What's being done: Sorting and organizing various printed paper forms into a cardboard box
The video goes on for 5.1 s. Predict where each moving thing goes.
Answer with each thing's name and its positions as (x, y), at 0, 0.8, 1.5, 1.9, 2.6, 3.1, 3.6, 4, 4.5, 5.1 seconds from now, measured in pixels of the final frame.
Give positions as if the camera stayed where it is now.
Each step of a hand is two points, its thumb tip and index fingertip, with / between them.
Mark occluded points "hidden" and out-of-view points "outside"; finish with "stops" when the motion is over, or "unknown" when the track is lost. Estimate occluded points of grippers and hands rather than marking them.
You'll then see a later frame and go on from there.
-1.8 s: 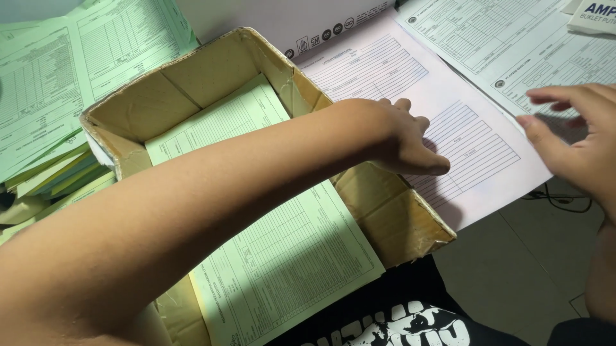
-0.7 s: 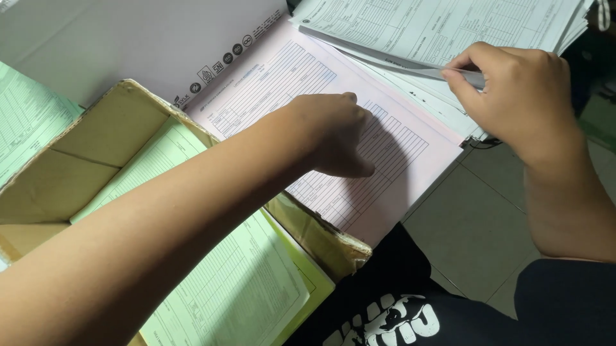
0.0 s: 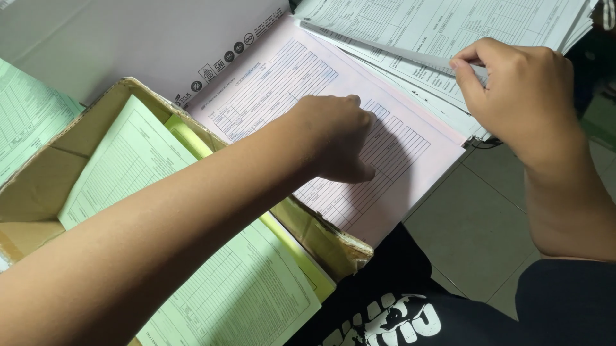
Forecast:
white printed form with round logos: (443, 27) (448, 26) (449, 23) (458, 25) (335, 115) (128, 190) (29, 292) (30, 328) (63, 316) (73, 312)
left hand: (364, 171)/(345, 149) (364, 169)/(341, 154) (359, 168)/(336, 157) (367, 134)/(396, 65) (335, 99)/(315, 87) (69, 242)/(42, 236) outside/(55, 327) outside outside outside
right hand: (467, 54)/(470, 58) (468, 67)/(473, 60) (489, 52)/(486, 39) (485, 49)/(474, 34) (420, 111)/(423, 74) (317, 155)/(276, 141) (210, 256)/(145, 257) (222, 265)/(168, 270) (236, 263)/(189, 266) (227, 284)/(191, 269)

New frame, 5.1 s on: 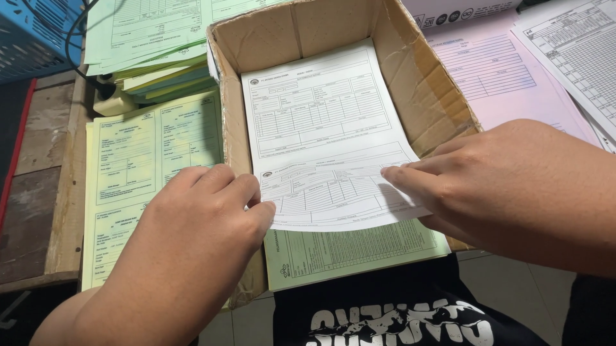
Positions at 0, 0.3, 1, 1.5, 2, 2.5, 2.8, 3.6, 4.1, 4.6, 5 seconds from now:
left hand: (241, 236)/(251, 226) (244, 237)/(251, 227) (245, 244)/(248, 233) (256, 267)/(259, 255) (256, 267)/(260, 251) (256, 269)/(260, 257) stops
right hand: (432, 210)/(402, 176) (438, 217)/(400, 175) (442, 225)/(393, 202) (436, 228)/(391, 207) (432, 226)/(385, 205) (440, 223)/(376, 198) stops

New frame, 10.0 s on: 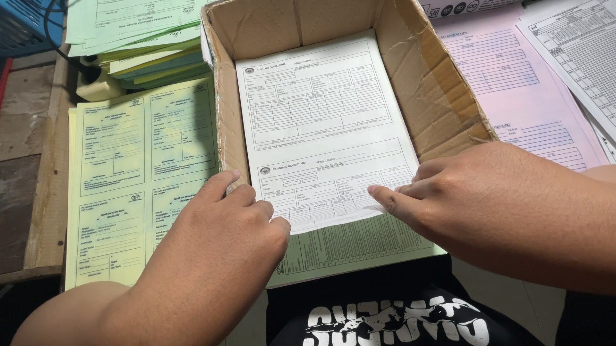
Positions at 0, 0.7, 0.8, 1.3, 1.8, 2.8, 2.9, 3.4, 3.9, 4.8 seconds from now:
white printed form with round logos: (323, 143) (326, 144) (325, 144) (326, 143) (328, 144) (329, 145) (328, 145) (329, 146) (328, 145) (330, 158)
left hand: (251, 264)/(259, 250) (273, 270)/(270, 249) (293, 289)/(302, 218) (294, 271)/(315, 206) (295, 269)/(295, 227) (293, 276)/(292, 240) (295, 279)/(293, 239) (294, 283)/(294, 240) (283, 278)/(293, 237) (307, 287)/(317, 253)
right hand: (436, 222)/(380, 193) (414, 247)/(355, 221) (402, 256)/(342, 222) (395, 238)/(344, 207) (394, 242)/(344, 211) (395, 245)/(349, 216) (394, 244)/(348, 215) (397, 245)/(351, 214) (398, 245)/(349, 214) (405, 258)/(384, 237)

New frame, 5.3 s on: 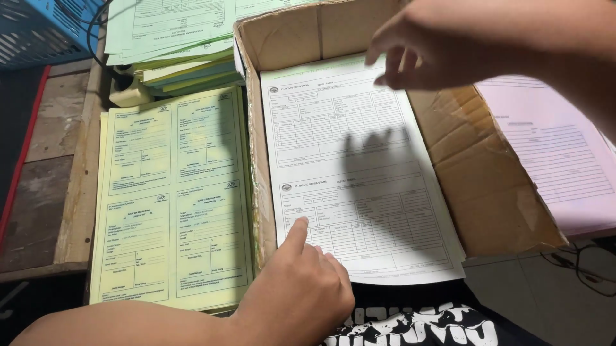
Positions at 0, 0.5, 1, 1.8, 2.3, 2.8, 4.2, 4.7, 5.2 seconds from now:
white printed form with round logos: (348, 165) (344, 149) (337, 135) (348, 162) (348, 162) (348, 162) (354, 120) (358, 132) (402, 166)
set of green, yellow and pink forms: hidden (391, 251) (391, 251) hidden hidden hidden (371, 186) (377, 206) hidden
left hand: (316, 269)/(315, 263) (343, 247)/(347, 226) (321, 261)/(321, 254) (248, 321)/(217, 241) (238, 290)/(214, 232) (282, 318)/(277, 246) (321, 195)/(303, 184) (326, 209)/(297, 181) (367, 249)/(356, 171)
right hand: (391, 82)/(380, 64) (410, 236)/(420, 225) (412, 163)/(404, 161) (309, 165)/(281, 133) (320, 135)/(272, 94) (536, 115)/(534, 33) (537, 241)/(521, 170) (530, 244)/(522, 157) (551, 216)/(538, 167)

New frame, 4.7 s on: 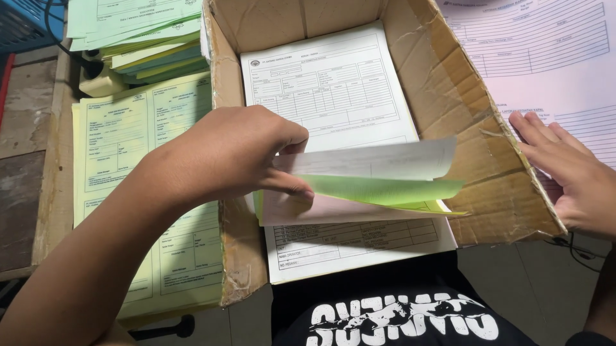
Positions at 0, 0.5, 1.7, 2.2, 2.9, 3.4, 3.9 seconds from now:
white printed form with round logos: (329, 120) (369, 153) (369, 153) (369, 153) (369, 153) (369, 153) hidden
pink printed form: (549, 86) (549, 86) (519, 141) (422, 126) (366, 143) (351, 163) (344, 142)
left hand: (303, 201)/(273, 173) (341, 239)/(333, 161) (515, 68)/(513, 70) (320, 144)/(334, 131) (268, 201)/(284, 148) (344, 303)/(332, 210) (313, 256)/(331, 207)
right hand: (514, 229)/(506, 141) (534, 200)/(522, 150) (612, 180)/(584, 158) (540, 156)/(544, 85) (468, 180)/(456, 164) (435, 218)/(432, 172) (438, 263)/(399, 200)

